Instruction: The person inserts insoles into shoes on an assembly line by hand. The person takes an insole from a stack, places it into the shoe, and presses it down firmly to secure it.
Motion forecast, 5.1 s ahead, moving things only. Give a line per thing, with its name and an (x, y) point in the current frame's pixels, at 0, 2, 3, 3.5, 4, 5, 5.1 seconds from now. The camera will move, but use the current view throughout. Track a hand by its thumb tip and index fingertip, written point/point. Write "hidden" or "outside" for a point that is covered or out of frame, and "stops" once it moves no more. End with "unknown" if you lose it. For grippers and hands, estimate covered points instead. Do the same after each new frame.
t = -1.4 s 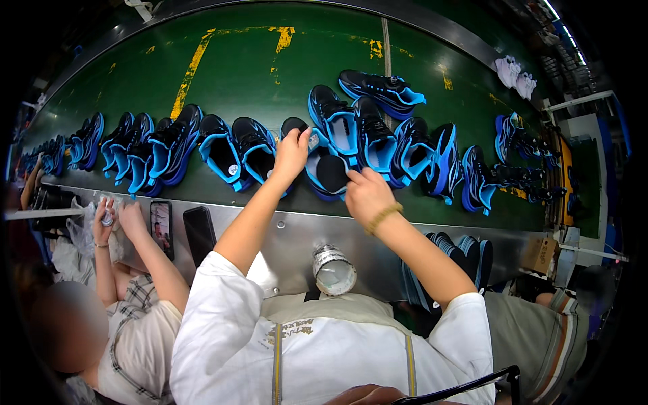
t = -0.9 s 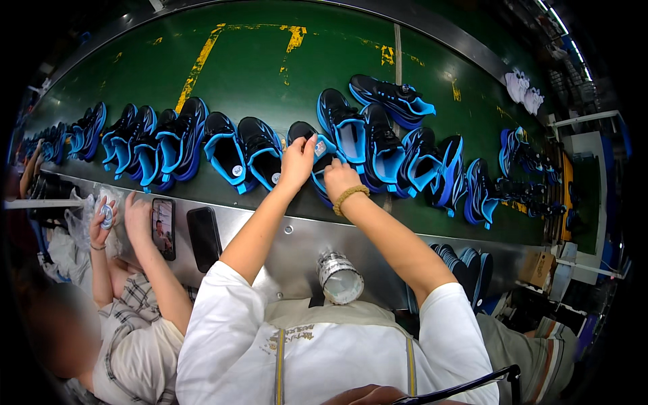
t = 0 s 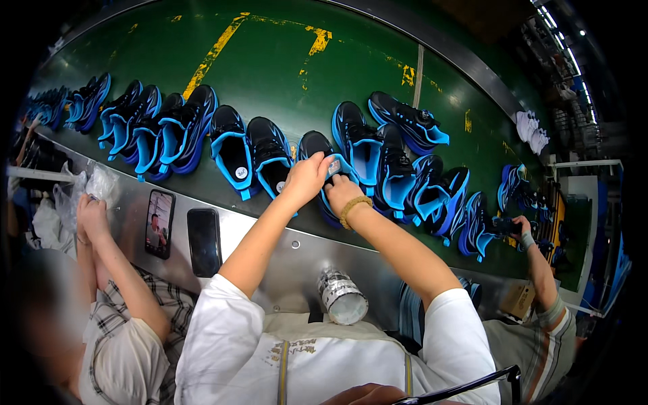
black and blue sneaker: (324, 172) (330, 189) (340, 189) (333, 182) stops
black and blue sneaker: (357, 144) (357, 144) (357, 144) (358, 141) (341, 134) (379, 186) (374, 184)
black and blue sneaker: (395, 170) (395, 170) (395, 170) (395, 170) (383, 165) (418, 194) (418, 194)
black and blue sneaker with dial: (408, 123) (408, 123) (408, 123) (408, 123) (411, 124) (438, 192) (441, 197)
black and blue sneaker: (428, 187) (428, 187) (444, 199) (465, 208) stops
black and blue sneaker: (453, 200) (453, 200) (453, 200) (470, 209) (479, 216) stops
left hand: (331, 159)/(321, 164) (342, 200)/(338, 186) (340, 185)/(335, 184) (381, 180)/(364, 172) (366, 171)/(347, 166) (401, 175)/(388, 163) (393, 163)/(380, 167)
right hand: (329, 192)/(329, 190) (353, 248)/(357, 245) (448, 231)/(460, 217) (462, 226)/(471, 228) (421, 149)/(419, 136) (427, 234)/(432, 216) (438, 238)/(443, 215)

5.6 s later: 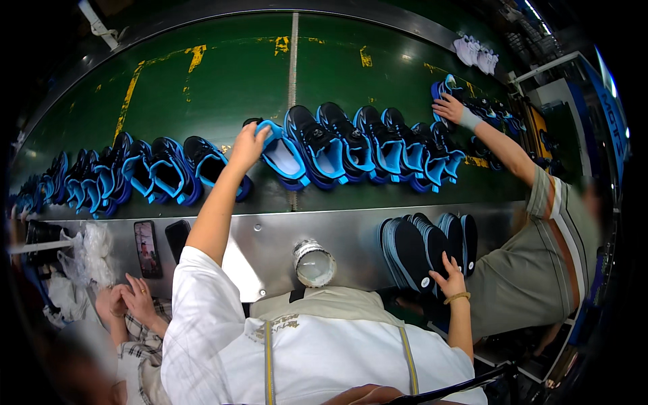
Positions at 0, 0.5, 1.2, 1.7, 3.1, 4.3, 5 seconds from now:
black and blue sneaker: (278, 154) (277, 162) (272, 161) (268, 160) (269, 167) (258, 159) (258, 159)
black insole with blue underside: (436, 251) (338, 194) (272, 161) hidden (276, 163) stops
black insole with blue underside: hidden hidden hidden hidden (413, 223) (436, 246) (365, 155)
left hand: (267, 128)/(261, 127) (263, 138)/(255, 137) (265, 137)/(265, 152) (263, 141)/(261, 152) (257, 167)/(256, 172) (192, 157)/(189, 156) (326, 143)/(315, 126)
right hand: (433, 273)/(444, 253) (353, 186)/(354, 189) (295, 187)/(300, 181) (285, 178)/(287, 174) (306, 204)/(300, 195) (438, 277)/(448, 256) (390, 181)/(392, 176)

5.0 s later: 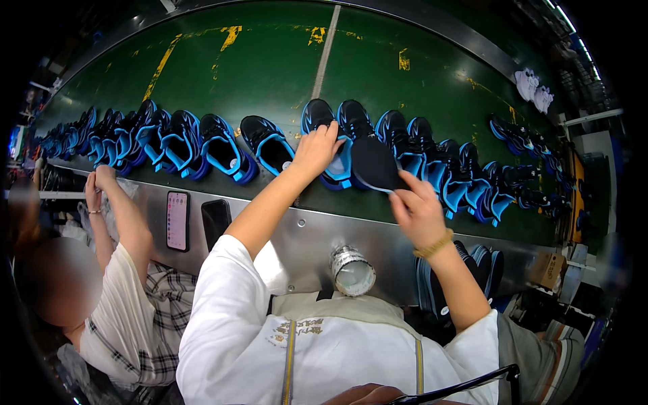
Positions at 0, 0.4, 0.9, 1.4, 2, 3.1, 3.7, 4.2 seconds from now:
black and blue sneaker: (326, 142) (324, 151) (323, 152) (313, 156) (318, 157) (320, 156) (319, 157) (326, 156)
black insole with blue underside: (377, 165) (330, 163) (351, 171) (471, 284) (471, 284) hidden hidden hidden
black insole with blue underside: hidden hidden hidden (502, 274) (506, 266) (329, 167) (324, 167) hidden
left hand: (342, 144)/(333, 124) (333, 127)/(320, 139) (324, 136)/(315, 123) (304, 130)/(295, 129) (313, 135)/(308, 138) (323, 141)/(310, 152) (323, 140)/(311, 153) (321, 138)/(309, 145)
right hand: (397, 199)/(400, 194) (335, 180)/(338, 180) (367, 204)/(369, 193) (479, 291)/(487, 285) (496, 282)/(509, 278) (340, 194)/(348, 182) (329, 176)/(329, 173) (319, 180)/(315, 170)

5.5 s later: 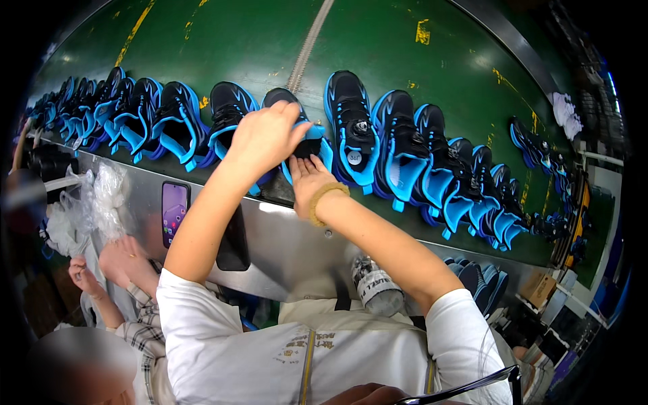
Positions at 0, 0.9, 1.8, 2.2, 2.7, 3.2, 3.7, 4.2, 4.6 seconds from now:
black and blue sneaker: (295, 137) (287, 152) (287, 152) (287, 152) hidden hidden hidden hidden hidden
black and blue sneaker: (398, 147) (398, 147) (416, 169) (416, 166) (417, 178) stops
black and blue sneaker: (432, 159) (432, 155) (447, 169) stops
black insole with blue underside: (307, 149) (302, 162) stops
black insole with blue underside: hidden (469, 292) (472, 292) (466, 287) (469, 230) (433, 196) (430, 197) stops
left hand: (310, 135)/(299, 115) (350, 144)/(346, 118) (434, 162)/(424, 143) (423, 158)/(429, 134) (441, 172)/(423, 156) (442, 167)/(421, 159) (447, 169)/(425, 166) (437, 167)/(419, 164) (429, 171)/(435, 156)
right hand: (295, 197)/(293, 160) (408, 210)/(421, 190) (465, 302)/(477, 289) (451, 310)/(464, 301) (466, 247)/(468, 245) (423, 208)/(431, 199) (415, 190)/(411, 183) (411, 202)/(406, 188) (411, 225)/(422, 223)

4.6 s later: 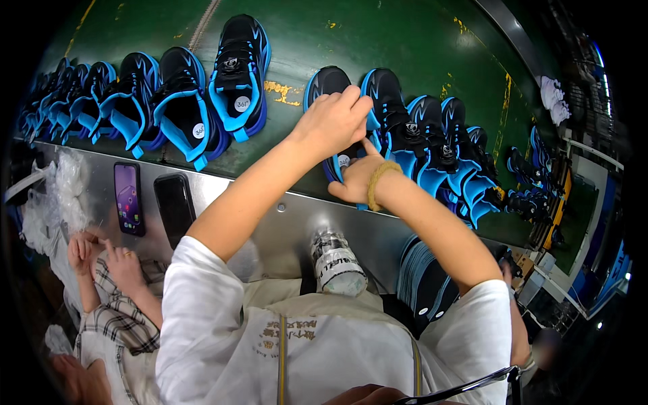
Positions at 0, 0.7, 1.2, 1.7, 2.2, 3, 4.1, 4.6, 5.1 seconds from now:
black and blue sneaker: (390, 122) (390, 122) (390, 122) (390, 122) (379, 141) (370, 135) (372, 134) (370, 145) (374, 157)
black insole with blue underside: hidden hidden hidden (475, 284) (407, 194) (384, 153) hidden (390, 175) (406, 159)
left hand: (359, 123)/(364, 104) (324, 121)/(322, 109) (312, 105)/(309, 102) (397, 152)/(382, 119) (403, 128)/(372, 123) (389, 125)/(362, 125) (389, 134)/(364, 129) (385, 140)/(382, 123) (381, 176)/(375, 158)
right hand: (341, 188)/(358, 187) (344, 203)/(349, 191) (471, 253)/(480, 241) (455, 295)/(466, 287) (393, 170)/(397, 169) (371, 157)/(372, 154) (352, 164)/(353, 138) (364, 197)/(377, 188) (380, 230)/(386, 226)

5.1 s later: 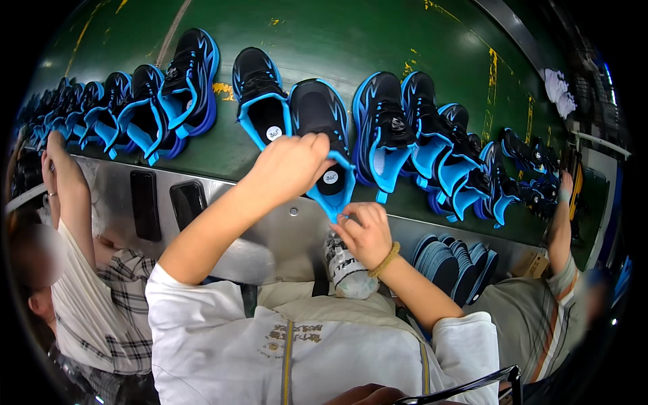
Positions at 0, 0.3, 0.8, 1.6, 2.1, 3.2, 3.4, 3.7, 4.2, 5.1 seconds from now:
black and blue sneaker: (324, 145) (308, 120) (304, 101) stops
black and blue sneaker: (383, 133) (383, 133) (384, 134) (377, 161) (376, 160) (373, 155) (369, 158) (379, 161) (369, 144) (397, 179)
black and blue sneaker: (467, 182) (467, 182) (467, 182) (467, 182) (467, 182) (467, 182) (467, 182) (467, 182) (467, 182) (488, 188)
black insole with blue underside: (441, 267) (441, 267) (446, 276) (389, 173) (382, 166) (381, 174) stops
left hand: (327, 163)/(317, 144) (275, 105)/(275, 80) (390, 145)/(396, 110) (376, 128)/(365, 140) (387, 141)/(359, 144) (379, 147)/(374, 133) (373, 155)/(373, 142) (368, 161)/(366, 157) (351, 147)/(351, 141) (381, 132)/(378, 147)
right hand: (338, 226)/(345, 221) (312, 205)/(312, 179) (431, 306)/(447, 297) (399, 200)/(400, 198) (385, 193)/(389, 186) (370, 203)/(381, 193) (384, 212)/(389, 203) (385, 225)/(389, 216) (345, 196)/(349, 152) (475, 216)/(485, 204)

